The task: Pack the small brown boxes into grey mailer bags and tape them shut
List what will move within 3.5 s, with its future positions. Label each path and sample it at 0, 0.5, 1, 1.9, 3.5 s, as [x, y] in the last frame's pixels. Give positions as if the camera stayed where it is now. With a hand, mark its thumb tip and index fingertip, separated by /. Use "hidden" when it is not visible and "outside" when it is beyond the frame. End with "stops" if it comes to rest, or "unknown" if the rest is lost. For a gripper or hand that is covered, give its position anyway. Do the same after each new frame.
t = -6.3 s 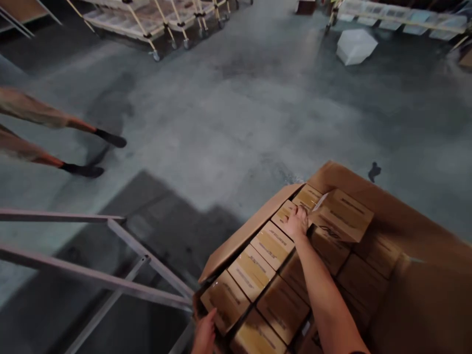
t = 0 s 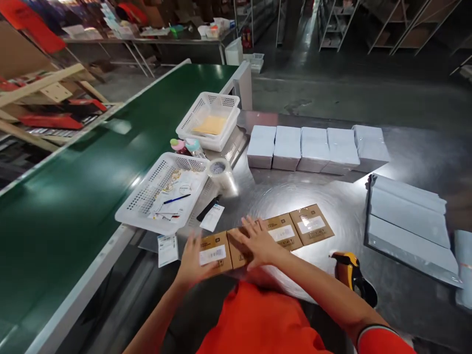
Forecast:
row of small brown boxes: [267, 239] [279, 232] [279, 232] [270, 242] [234, 203]
small brown box: [243, 246] [241, 231] [255, 258] [256, 249] [230, 219]
left hand: [215, 260]/[206, 236] [217, 277]/[214, 236] [241, 289]/[217, 227] [258, 274]/[267, 239] [205, 247]/[200, 246]
right hand: [250, 267]/[236, 228] [251, 261]/[233, 212] unknown

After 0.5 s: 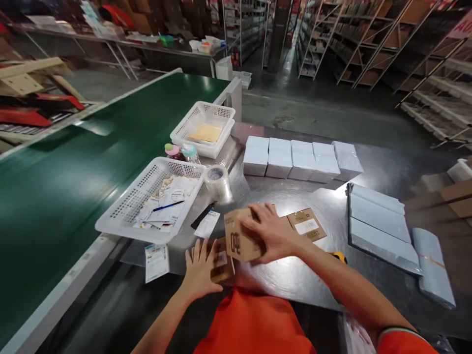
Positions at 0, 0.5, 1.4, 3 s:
row of small brown boxes: [277, 234] [277, 234] [270, 245] [231, 209]
small brown box: [246, 234] [261, 259] [257, 252] [227, 225]
left hand: [217, 284]/[213, 242] [254, 286]/[226, 229] [262, 275]/[269, 240] [203, 255]/[196, 255]

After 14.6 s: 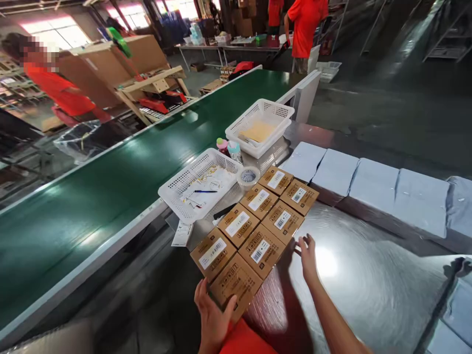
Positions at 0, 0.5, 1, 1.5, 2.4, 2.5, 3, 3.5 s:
small brown box: [235, 285] [238, 283] [235, 307] [239, 308] [270, 348] [270, 346] [270, 343] outside
left hand: [229, 290]/[205, 278] [209, 265]/[207, 242] [214, 276]/[207, 244] [211, 273]/[202, 244] [253, 349]/[262, 297] [253, 345]/[260, 298] [252, 340]/[260, 301] outside/[280, 343]
right hand: [300, 236]/[307, 232] [218, 315]/[237, 274] [220, 328]/[237, 286] [222, 350]/[254, 303] outside/[291, 348] outside/[291, 348] outside/[303, 350] outside

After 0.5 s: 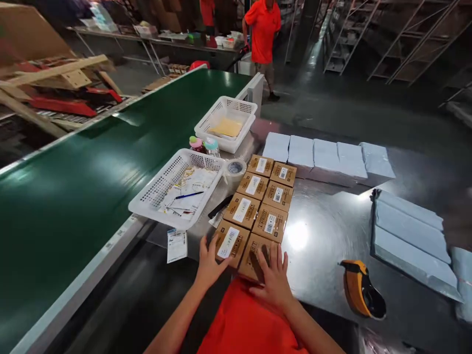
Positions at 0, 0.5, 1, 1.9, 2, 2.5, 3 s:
small brown box: [260, 258] [265, 276] [270, 272] [301, 287] [300, 286] [299, 285] [313, 290]
left hand: [228, 255]/[217, 237] [237, 262]/[219, 238] [235, 259]/[214, 239] [293, 292]/[280, 260] [290, 291]/[278, 263] [288, 289]/[279, 265] [307, 321]/[306, 281]
right hand: [252, 290]/[257, 251] [258, 298]/[260, 260] [271, 307]/[280, 263] [326, 294]/[313, 280] [324, 294]/[313, 280] [316, 290]/[320, 277] [313, 289]/[334, 286]

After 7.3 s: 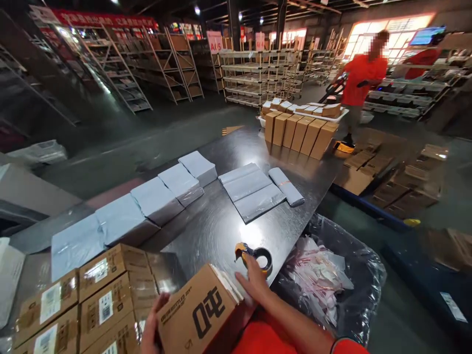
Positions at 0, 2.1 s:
yellow and black tape dispenser: [254, 259] [272, 241]
left hand: [160, 301]/[170, 294] [172, 315]/[143, 300]
right hand: [235, 275]/[241, 256] [246, 255]/[241, 261]

